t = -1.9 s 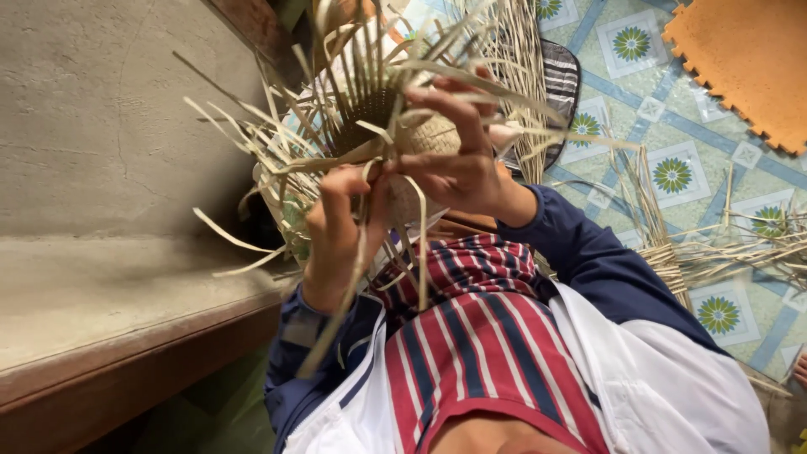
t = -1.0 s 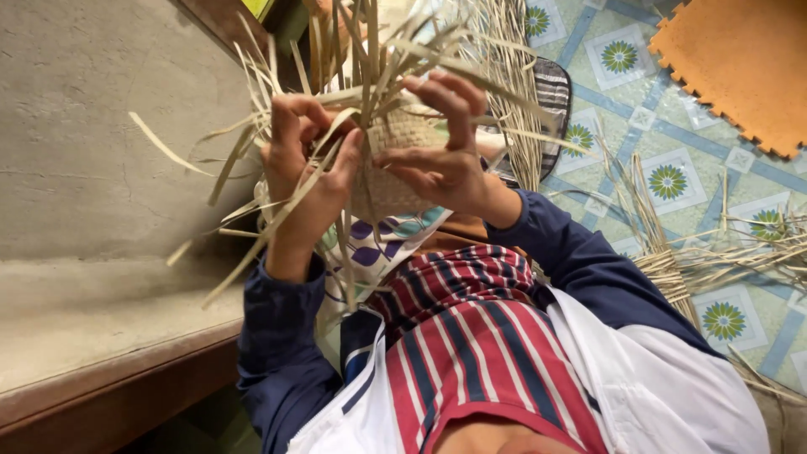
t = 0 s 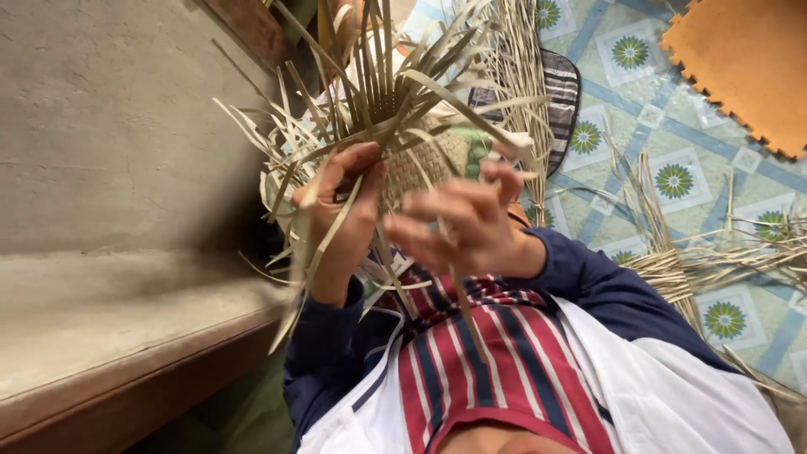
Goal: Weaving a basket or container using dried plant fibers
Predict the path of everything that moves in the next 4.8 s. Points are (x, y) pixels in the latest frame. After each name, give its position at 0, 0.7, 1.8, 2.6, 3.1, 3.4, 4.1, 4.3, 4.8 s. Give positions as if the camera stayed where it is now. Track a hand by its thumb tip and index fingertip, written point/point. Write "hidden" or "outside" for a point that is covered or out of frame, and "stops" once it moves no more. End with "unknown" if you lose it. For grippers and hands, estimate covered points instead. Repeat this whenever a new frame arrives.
partly woven straw basket: (393, 145) (400, 139) (390, 145) (396, 157) (406, 104) (406, 112) (401, 136) stops
left hand: (386, 162)/(376, 148) (396, 164)/(387, 166) (370, 168)/(364, 167) (404, 181)/(395, 180) (397, 63)/(385, 63) (400, 119)/(400, 124) (395, 137)/(400, 142) (396, 151)/(404, 157) (386, 136)/(392, 138)
right hand: (395, 227)/(386, 225) (399, 165)/(388, 156) (406, 199)/(389, 203) (409, 175)/(406, 172) (411, 96)/(435, 39) (406, 141)/(403, 134) (415, 145)/(405, 129) (412, 152)/(405, 145) (428, 151)/(446, 144)

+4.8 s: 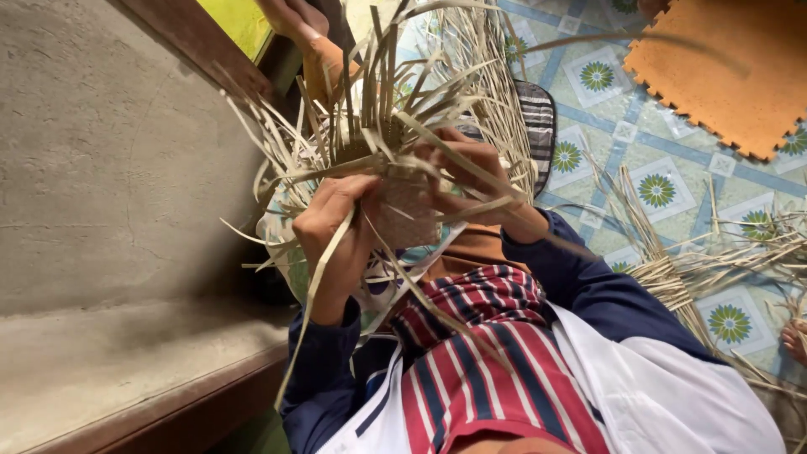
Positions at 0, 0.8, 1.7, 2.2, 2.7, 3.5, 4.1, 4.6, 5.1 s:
partly woven straw basket: (388, 179) (386, 177) (391, 193) (393, 195) (392, 192) (390, 183) (391, 188) (400, 184) (405, 188)
left hand: (376, 182)/(382, 183) (381, 181)/(379, 176) (374, 195)/(371, 192) (377, 195)/(369, 189) (383, 200)/(365, 192) (378, 180)/(364, 182) (376, 189)/(362, 188) (375, 187)/(374, 187) (385, 190)/(387, 187)
right hand: (417, 190)/(433, 182) (389, 192)/(381, 190) (387, 186)/(393, 184) (384, 201)/(391, 206) (393, 186)/(389, 194) (408, 209)/(417, 206) (389, 197)/(380, 165) (419, 149)/(401, 148) (412, 180)/(377, 173)

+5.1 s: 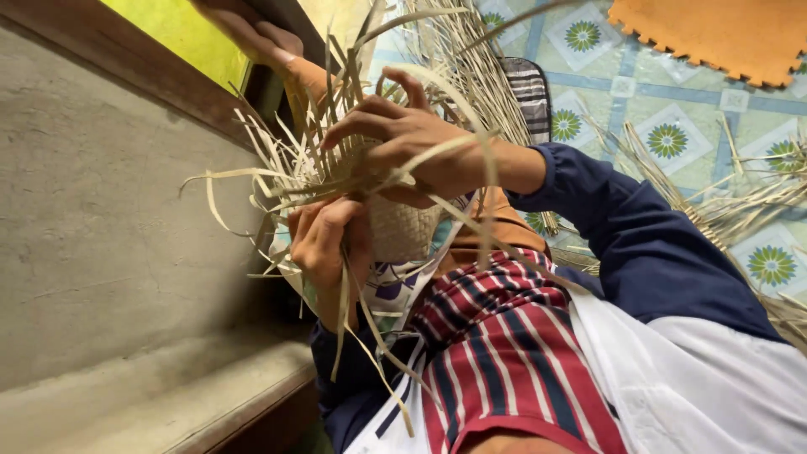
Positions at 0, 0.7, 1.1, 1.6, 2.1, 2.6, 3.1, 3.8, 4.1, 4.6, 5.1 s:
partly woven straw basket: (385, 202) (386, 202) (379, 206) (379, 206) (375, 207) (374, 210) stops
left hand: (366, 206)/(364, 205) (369, 201)/(363, 202) (359, 196)/(357, 202) (350, 199)/(353, 194) (346, 208)/(347, 212) (343, 205)/(350, 212) (336, 198)/(335, 208) (341, 203)/(335, 212) (345, 207)/(328, 217) (352, 211)/(317, 216) (357, 203)/(328, 194)
right hand: (391, 192)/(355, 192) (367, 192)/(361, 197) (359, 191)/(345, 179) (337, 187)/(333, 166) (345, 198)/(340, 190) (348, 185)/(342, 171) (348, 197)/(349, 186) (343, 210)/(324, 176) (353, 218)/(331, 215) (360, 217)/(355, 212) (341, 190)/(339, 174)

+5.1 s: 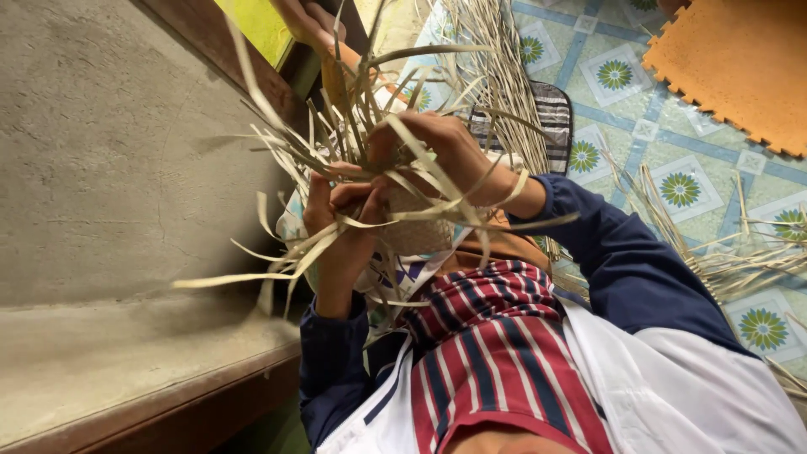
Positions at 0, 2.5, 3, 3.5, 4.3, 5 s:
left hand: (388, 184)/(362, 171) (348, 200)/(343, 197) (394, 206)/(385, 195) (364, 195)/(382, 201) (381, 199)/(366, 197) (379, 197)/(379, 210)
right hand: (375, 169)/(375, 154) (398, 187)/(391, 157) (412, 195)/(404, 175) (402, 198)/(396, 201) (391, 179)/(384, 190) (383, 175)/(386, 168)

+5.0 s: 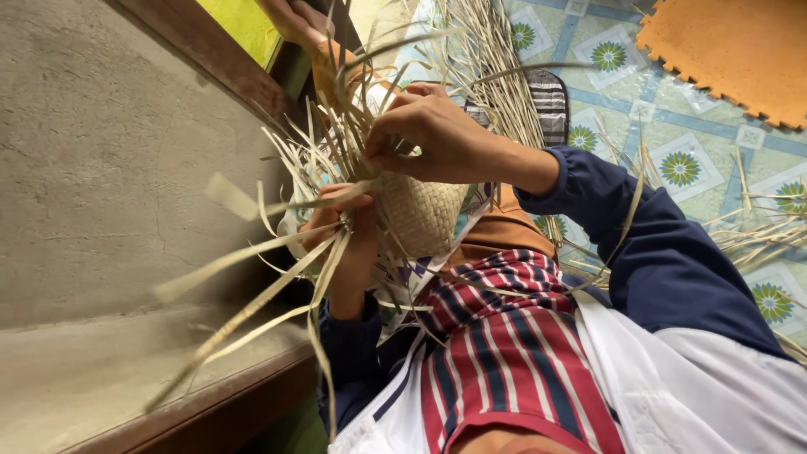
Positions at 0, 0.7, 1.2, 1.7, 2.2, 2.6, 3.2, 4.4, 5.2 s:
left hand: (371, 190)/(371, 203) (369, 187)/(362, 190) (367, 184)/(354, 184) (374, 188)/(352, 188) (379, 197)/(347, 186) (395, 192)/(362, 186) (390, 194)/(352, 188) (382, 201)/(373, 187) (382, 195)/(367, 205)
right hand: (373, 167)/(376, 160) (376, 188)/(369, 178) (376, 187)/(387, 194) (392, 209)/(395, 219) (389, 215)/(385, 204) (374, 175)/(384, 175) (391, 199)/(392, 200) (389, 186)/(388, 185) (388, 211)/(388, 216)

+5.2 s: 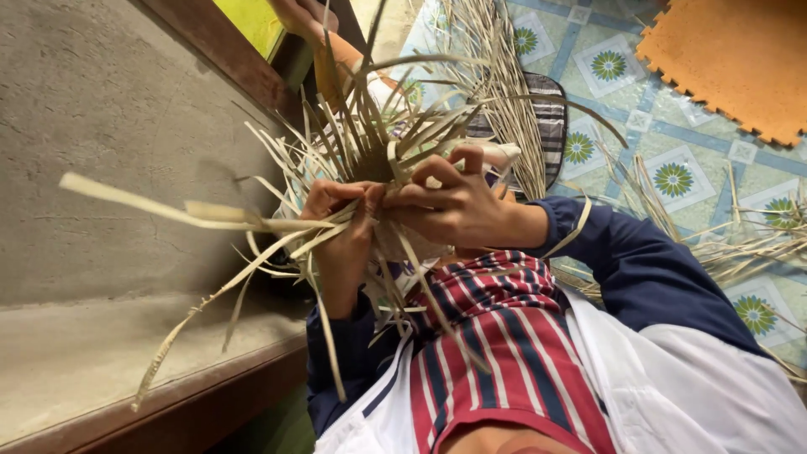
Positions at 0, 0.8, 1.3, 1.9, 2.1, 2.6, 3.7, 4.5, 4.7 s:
partly woven straw basket: (397, 195) (401, 202) (405, 201) (411, 195) (406, 192) (406, 200) (383, 204) (397, 205) (398, 208)
left hand: (382, 186)/(366, 195) (386, 185)/(380, 191) (392, 196)/(386, 180) (412, 191)/(397, 163) (404, 189)/(390, 169) (377, 195)/(376, 197) (366, 266)/(341, 252) (389, 202)/(397, 202) (386, 202)/(394, 201)
right hand: (387, 203)/(387, 208) (393, 179)/(416, 171) (409, 197)/(414, 198) (473, 216)/(466, 185) (395, 190)/(384, 179) (386, 198)/(396, 192) (366, 220)/(367, 205) (416, 190)/(404, 196) (448, 200)/(425, 210)

